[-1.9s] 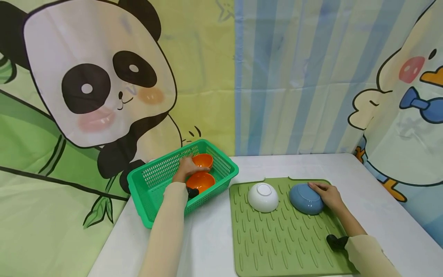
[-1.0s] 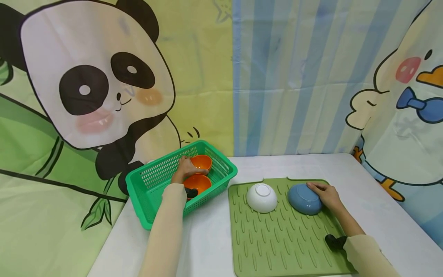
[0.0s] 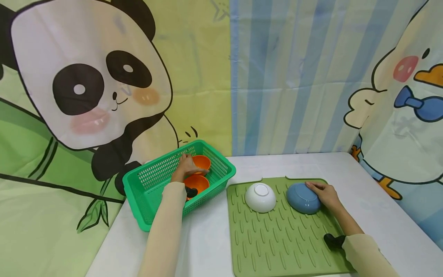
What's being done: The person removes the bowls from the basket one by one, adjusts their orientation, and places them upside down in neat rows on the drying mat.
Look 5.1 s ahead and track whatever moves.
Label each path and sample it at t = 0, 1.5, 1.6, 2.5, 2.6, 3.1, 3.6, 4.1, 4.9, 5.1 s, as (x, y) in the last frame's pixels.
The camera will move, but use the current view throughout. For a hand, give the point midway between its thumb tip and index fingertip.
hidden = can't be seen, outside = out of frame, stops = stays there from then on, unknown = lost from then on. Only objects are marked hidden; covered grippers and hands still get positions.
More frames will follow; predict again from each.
orange bowl: (199, 165) (196, 161) (196, 159) (229, 186) (236, 198) (247, 223) (251, 216) stops
left hand: (197, 162) (194, 158) (194, 156) (218, 183) (224, 196) (236, 219) (238, 214) (244, 213) stops
right hand: (307, 184) (307, 184) (307, 184) (307, 183) (307, 182) (304, 176) (265, 208) (254, 213) stops

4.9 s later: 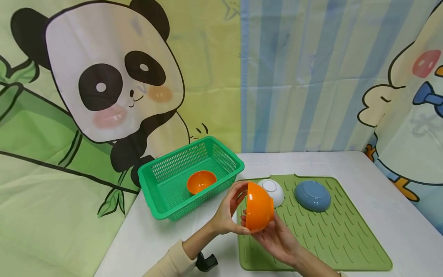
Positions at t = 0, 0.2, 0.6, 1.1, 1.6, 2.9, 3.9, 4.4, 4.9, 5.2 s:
orange bowl: (260, 207) (258, 207) (255, 209) (258, 223) (258, 225) (278, 233) (277, 237) stops
left hand: (248, 204) (247, 204) (240, 199) (251, 223) (253, 225) (274, 233) (274, 237) (273, 237) (273, 237) (271, 226)
right hand: (261, 209) (262, 208) (266, 206) (266, 210) (264, 212) (280, 221) (278, 224) stops

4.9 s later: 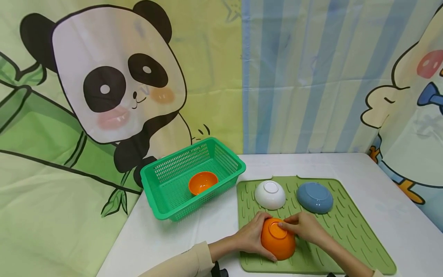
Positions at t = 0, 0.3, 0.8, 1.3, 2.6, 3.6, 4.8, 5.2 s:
orange bowl: (204, 183) (204, 183) (204, 183) (204, 183) (204, 182) (204, 182) (208, 159) (231, 192)
left hand: (274, 239) (272, 227) (204, 150) (189, 159) (201, 183) (201, 183) (199, 159) (221, 191)

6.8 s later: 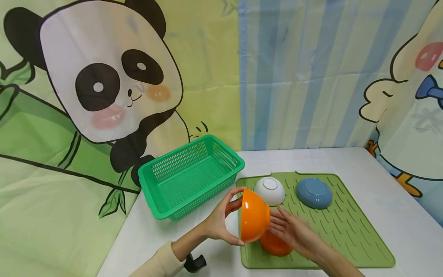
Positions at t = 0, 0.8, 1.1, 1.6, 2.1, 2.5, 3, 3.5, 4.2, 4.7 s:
orange bowl: (255, 216) (258, 217) (258, 217) (255, 218) (260, 227) (259, 232) (261, 232) (286, 229) (336, 237) (335, 236)
left hand: (243, 214) (245, 214) (245, 214) (242, 212) (245, 216) (251, 232) (253, 231) (281, 230) (332, 238) (331, 238)
right hand: (269, 209) (261, 216) (261, 217) (266, 216) (270, 216) (268, 219) (269, 219) (292, 214) (335, 219) (334, 220)

